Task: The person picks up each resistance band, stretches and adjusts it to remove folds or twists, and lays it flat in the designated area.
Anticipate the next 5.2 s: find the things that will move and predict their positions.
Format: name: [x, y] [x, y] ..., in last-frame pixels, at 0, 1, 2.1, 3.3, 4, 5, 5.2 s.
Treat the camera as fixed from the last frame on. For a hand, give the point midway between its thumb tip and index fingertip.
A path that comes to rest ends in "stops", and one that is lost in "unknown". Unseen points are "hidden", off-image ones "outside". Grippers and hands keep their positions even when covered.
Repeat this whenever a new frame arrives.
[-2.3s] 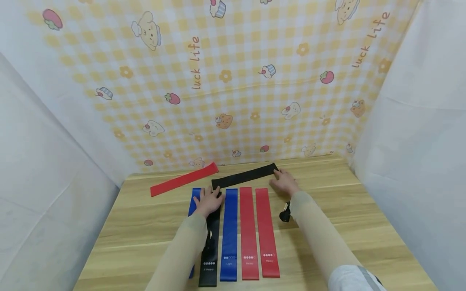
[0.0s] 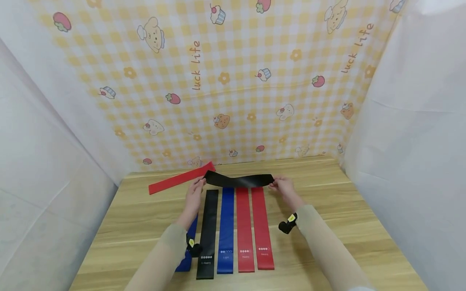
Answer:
black resistance band: [239, 182] [233, 200] [235, 210] [229, 207] stops
left hand: [200, 179] [180, 203] [190, 215] [187, 217] [191, 225] [194, 232] [196, 232]
right hand: [271, 182] [272, 202] [270, 202] [262, 187] [260, 186] [257, 180] [256, 177]

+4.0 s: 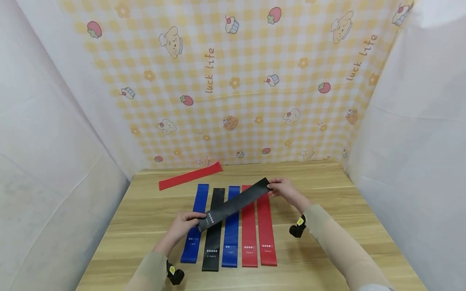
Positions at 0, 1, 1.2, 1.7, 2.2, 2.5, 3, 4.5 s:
black resistance band: [234, 205] [234, 205] [235, 204] [237, 204] [238, 205] [239, 206] [240, 207] [251, 212]
left hand: [199, 219] [201, 226] [203, 226] [208, 233] [213, 239] [216, 240] [220, 244] [242, 253]
right hand: [265, 185] [262, 179] [262, 177] [259, 174] [258, 173] [257, 173] [256, 172] [260, 174]

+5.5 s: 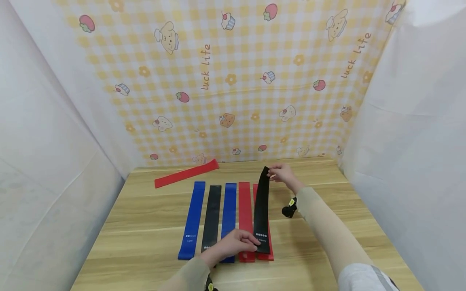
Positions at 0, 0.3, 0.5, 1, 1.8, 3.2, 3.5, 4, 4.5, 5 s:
black resistance band: [261, 209] [264, 210] [266, 210] [270, 208] [278, 211] [279, 216] stops
left hand: [256, 248] [261, 250] [264, 249] [268, 247] [279, 249] [285, 256] stops
right hand: [267, 170] [269, 170] [271, 170] [276, 171] [280, 172] [280, 178] [280, 178] [278, 180] [276, 181] [275, 183]

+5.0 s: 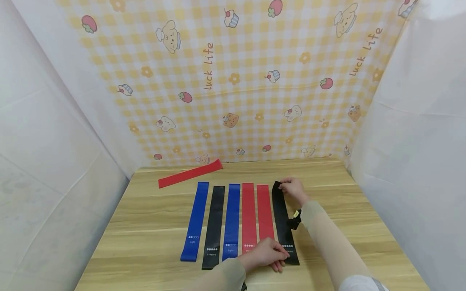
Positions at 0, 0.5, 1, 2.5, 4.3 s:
left hand: [287, 262] [287, 261] [287, 261] [214, 207] [162, 180]
right hand: [279, 185] [278, 185] [277, 184] [250, 176] [223, 186]

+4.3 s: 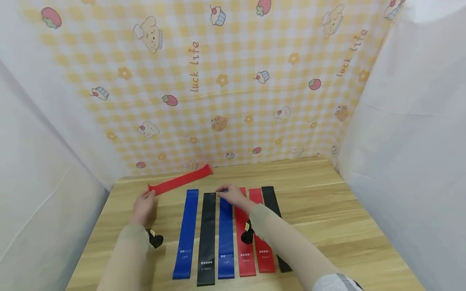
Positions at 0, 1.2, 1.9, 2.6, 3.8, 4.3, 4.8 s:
red resistance band: [181, 180] [199, 167] [214, 169] [232, 182] [245, 201] [241, 204] [240, 204]
left hand: [147, 191] [175, 154] [192, 179] [216, 212] [234, 240] [229, 238] [229, 237]
right hand: [214, 193] [200, 172] [211, 161] [227, 167] [239, 176] [235, 175] [235, 173]

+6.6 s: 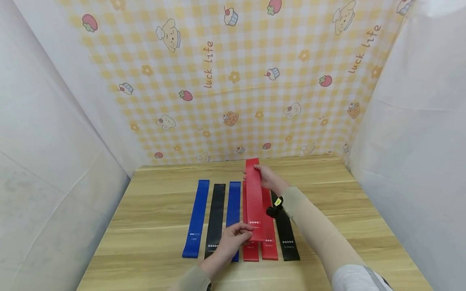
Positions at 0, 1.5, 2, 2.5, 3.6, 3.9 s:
red resistance band: [254, 199] [257, 202] [260, 202] [263, 201] [270, 200] [272, 201]
left hand: [251, 233] [257, 237] [260, 238] [262, 236] [274, 236] [275, 238]
right hand: [250, 167] [255, 170] [256, 170] [259, 169] [265, 168] [267, 170]

